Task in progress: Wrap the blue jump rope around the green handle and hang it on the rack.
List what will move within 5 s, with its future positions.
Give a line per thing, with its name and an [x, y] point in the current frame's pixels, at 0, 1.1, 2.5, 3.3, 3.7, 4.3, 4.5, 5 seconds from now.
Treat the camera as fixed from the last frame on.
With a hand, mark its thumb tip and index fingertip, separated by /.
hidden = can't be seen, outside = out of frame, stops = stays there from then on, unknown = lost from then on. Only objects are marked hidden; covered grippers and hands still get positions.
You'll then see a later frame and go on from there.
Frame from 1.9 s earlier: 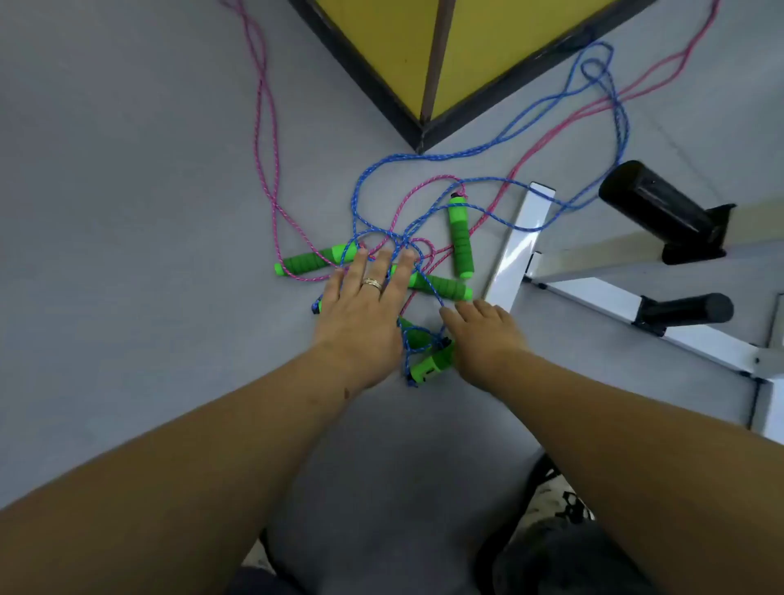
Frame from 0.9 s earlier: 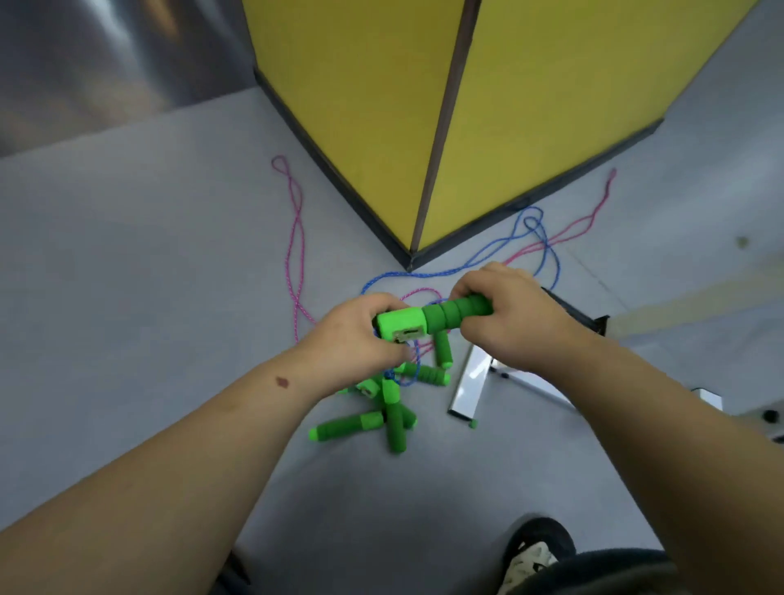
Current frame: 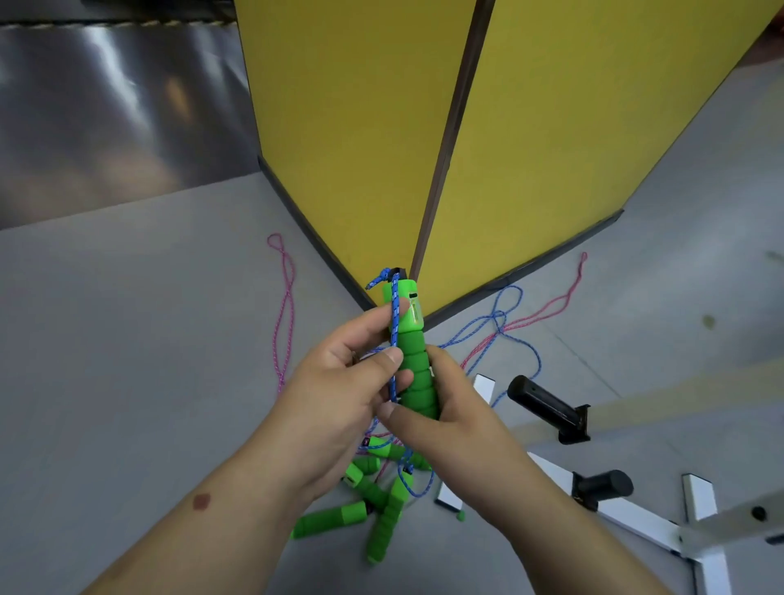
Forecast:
blue jump rope with green handles: [410, 350] [342, 368] [325, 342] [316, 352] [363, 356] [381, 377] [365, 366] [320, 360]
left hand: [395, 356]/[411, 307] [345, 409]/[319, 309] [346, 354]/[338, 346] [344, 365]/[332, 363] [394, 369]/[389, 372] [426, 392]/[415, 397] [414, 376]/[397, 392] [322, 389]/[331, 371]
right hand: [385, 403]/[386, 366] [461, 354]/[441, 320] [439, 383]/[420, 381] [461, 361]/[451, 370] [429, 394]/[403, 385] [426, 379]/[428, 394] [419, 390]/[421, 415] [470, 356]/[457, 376]

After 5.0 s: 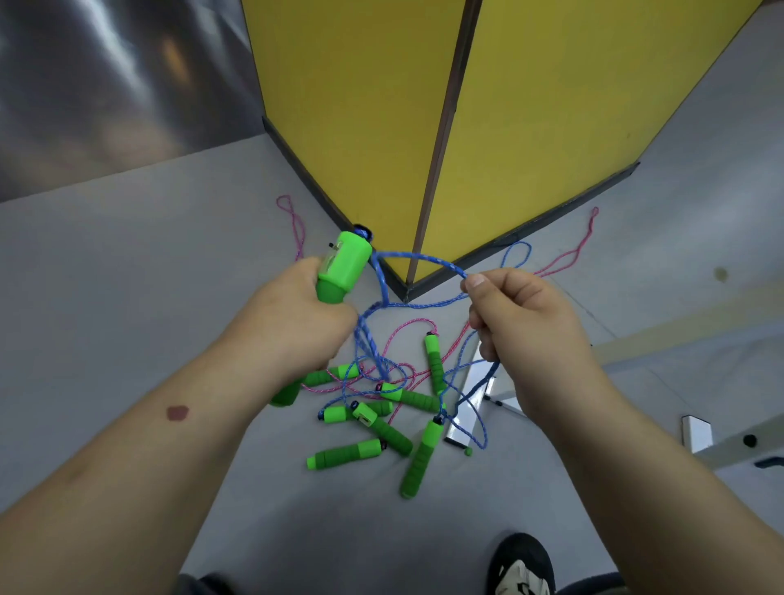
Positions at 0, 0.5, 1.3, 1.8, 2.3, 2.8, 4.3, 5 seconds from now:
blue jump rope with green handles: [336, 285] [354, 272] [333, 268] [380, 283] [384, 287] [367, 280] [366, 279] [360, 274]
left hand: [338, 311]/[347, 295] [377, 289]/[377, 276] [366, 276]/[362, 266] [422, 284]/[410, 286] [426, 287]/[415, 286] [403, 286]/[400, 281] [409, 273]/[397, 259] [413, 276]/[396, 258]
right hand: [475, 278]/[462, 296] [440, 323]/[435, 300] [456, 301]/[452, 296] [427, 317]/[414, 304] [431, 318]/[421, 305] [424, 317]/[430, 309] [444, 299]/[430, 288] [430, 314]/[431, 299]

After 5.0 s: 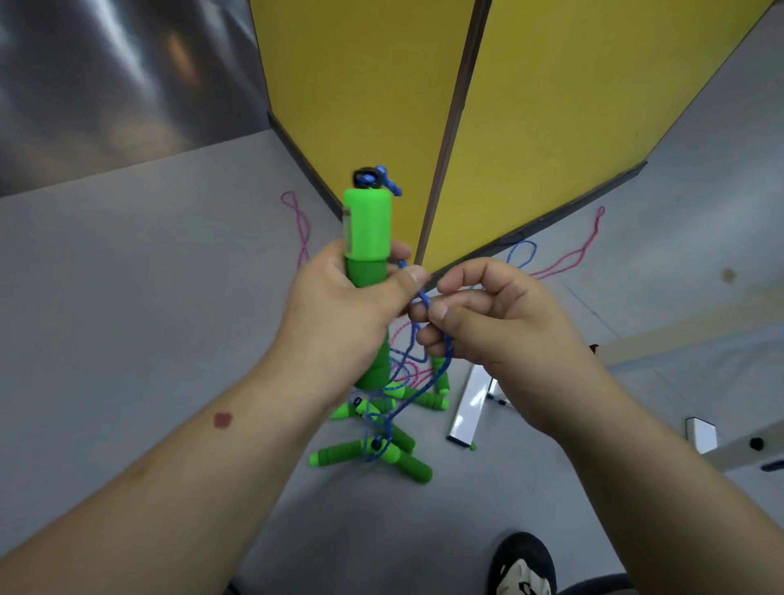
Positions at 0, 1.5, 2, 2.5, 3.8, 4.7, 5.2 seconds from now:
blue jump rope with green handles: [368, 270] [404, 290] [413, 300] [375, 270] [411, 298] [394, 279] [382, 273]
left hand: [421, 273]/[404, 255] [458, 310]/[445, 253] [458, 317]/[459, 262] [425, 268]/[410, 225] [461, 311]/[455, 260] [450, 304]/[441, 250] [427, 291]/[422, 264]
right hand: [438, 312]/[439, 297] [457, 275]/[446, 271] [460, 282]/[450, 265] [453, 285]/[441, 283] [469, 264]/[455, 255] [468, 277]/[477, 245] [459, 296]/[459, 250]

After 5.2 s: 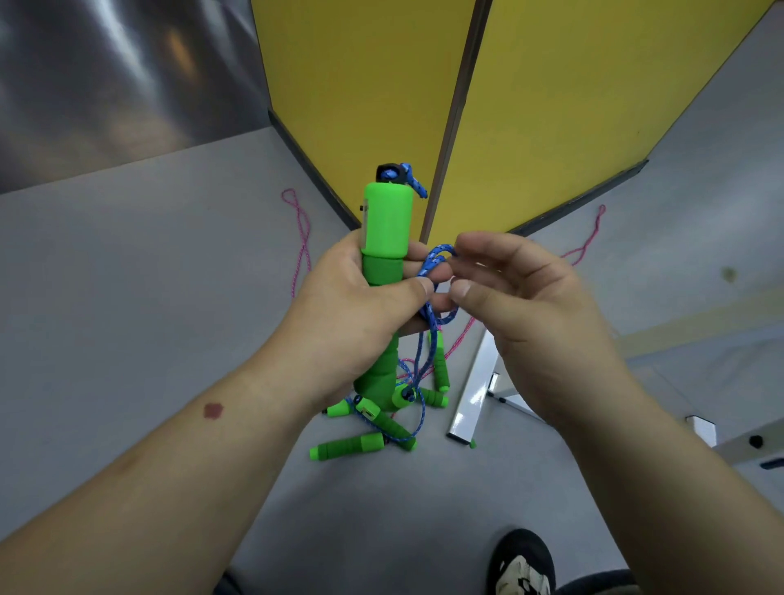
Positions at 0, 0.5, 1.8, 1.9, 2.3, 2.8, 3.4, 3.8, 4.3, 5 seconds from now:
blue jump rope with green handles: [383, 270] [362, 259] [332, 252] [341, 254] [384, 281] [386, 289] [375, 288] [355, 279] [380, 273] [350, 259]
left hand: [428, 287]/[423, 261] [396, 259]/[395, 252] [374, 262]/[356, 244] [385, 270]/[366, 252] [436, 301]/[415, 270] [431, 315]/[417, 291] [383, 301]/[385, 289] [356, 296]/[363, 279] [428, 296]/[430, 280] [385, 261]/[385, 258]
right hand: [460, 293]/[460, 247] [471, 268]/[466, 272] [456, 290]/[459, 287] [468, 285]/[470, 287] [464, 277]/[463, 270] [448, 297]/[434, 295] [471, 270]/[459, 253] [480, 279]/[479, 234] [467, 291]/[464, 256] [458, 306]/[446, 296]

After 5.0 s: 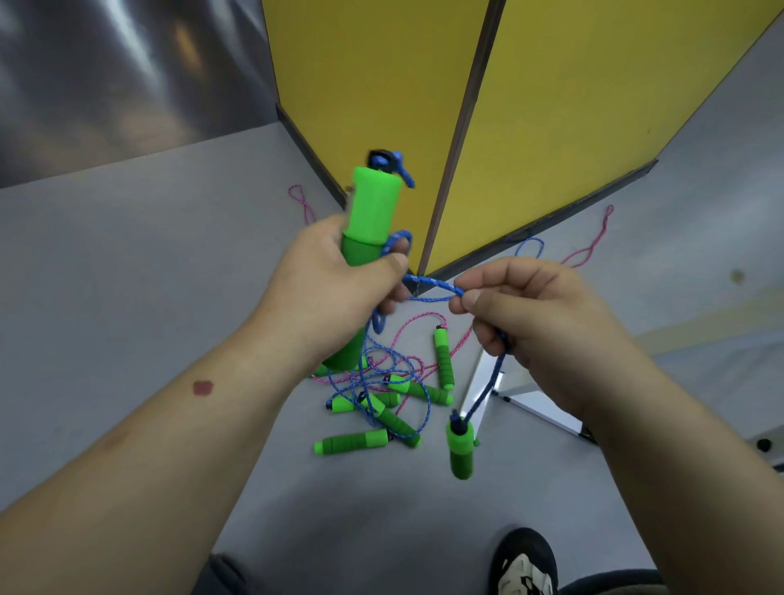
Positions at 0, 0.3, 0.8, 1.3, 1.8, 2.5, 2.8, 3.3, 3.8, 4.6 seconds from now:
blue jump rope with green handles: [363, 253] [398, 274] [362, 251] [372, 257] [352, 246] [366, 257] [372, 287] [391, 277] [399, 283] [392, 277]
left hand: [398, 256]/[398, 253] [431, 283]/[428, 277] [394, 256]/[397, 254] [407, 266]/[405, 260] [397, 247]/[392, 240] [405, 271]/[414, 259] [402, 292]/[435, 280] [418, 312]/[431, 264] [415, 331]/[467, 260] [424, 309]/[436, 270]
right hand: [470, 302]/[459, 291] [459, 296]/[459, 288] [470, 297]/[464, 292] [470, 294]/[461, 286] [454, 326]/[451, 298] [456, 323]/[435, 325] [449, 319]/[428, 303] [448, 291]/[426, 304] [434, 296]/[446, 323] [479, 272]/[465, 258]

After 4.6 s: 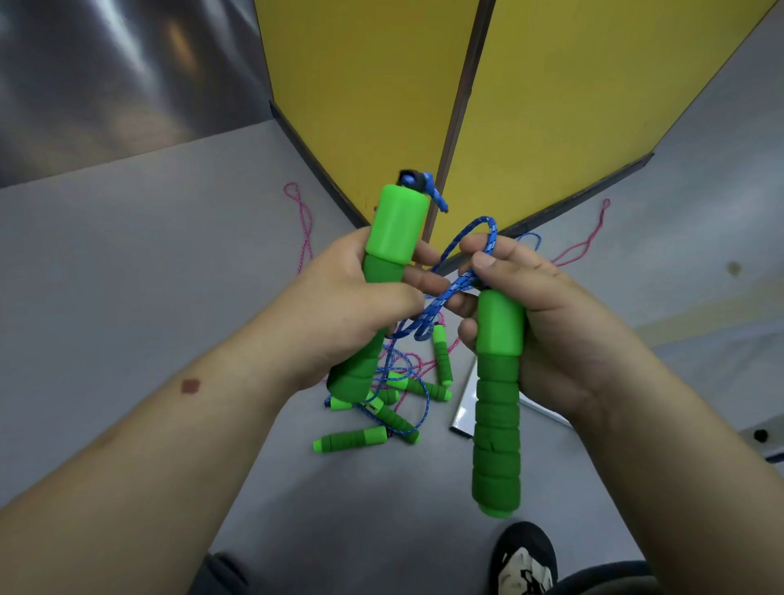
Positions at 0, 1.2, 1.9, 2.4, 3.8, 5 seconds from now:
blue jump rope with green handles: [385, 272] [361, 276] [345, 264] [354, 272] [482, 334] [451, 313]
left hand: [418, 304]/[429, 265] [408, 247]/[404, 226] [390, 221]/[376, 203] [413, 246]/[406, 222] [532, 382]/[484, 305] [476, 363]/[455, 271]
right hand: [472, 265]/[458, 251] [456, 285]/[446, 303] [447, 295]/[449, 315] [418, 317]/[420, 255] [516, 277]/[523, 199] [484, 232]/[475, 258]

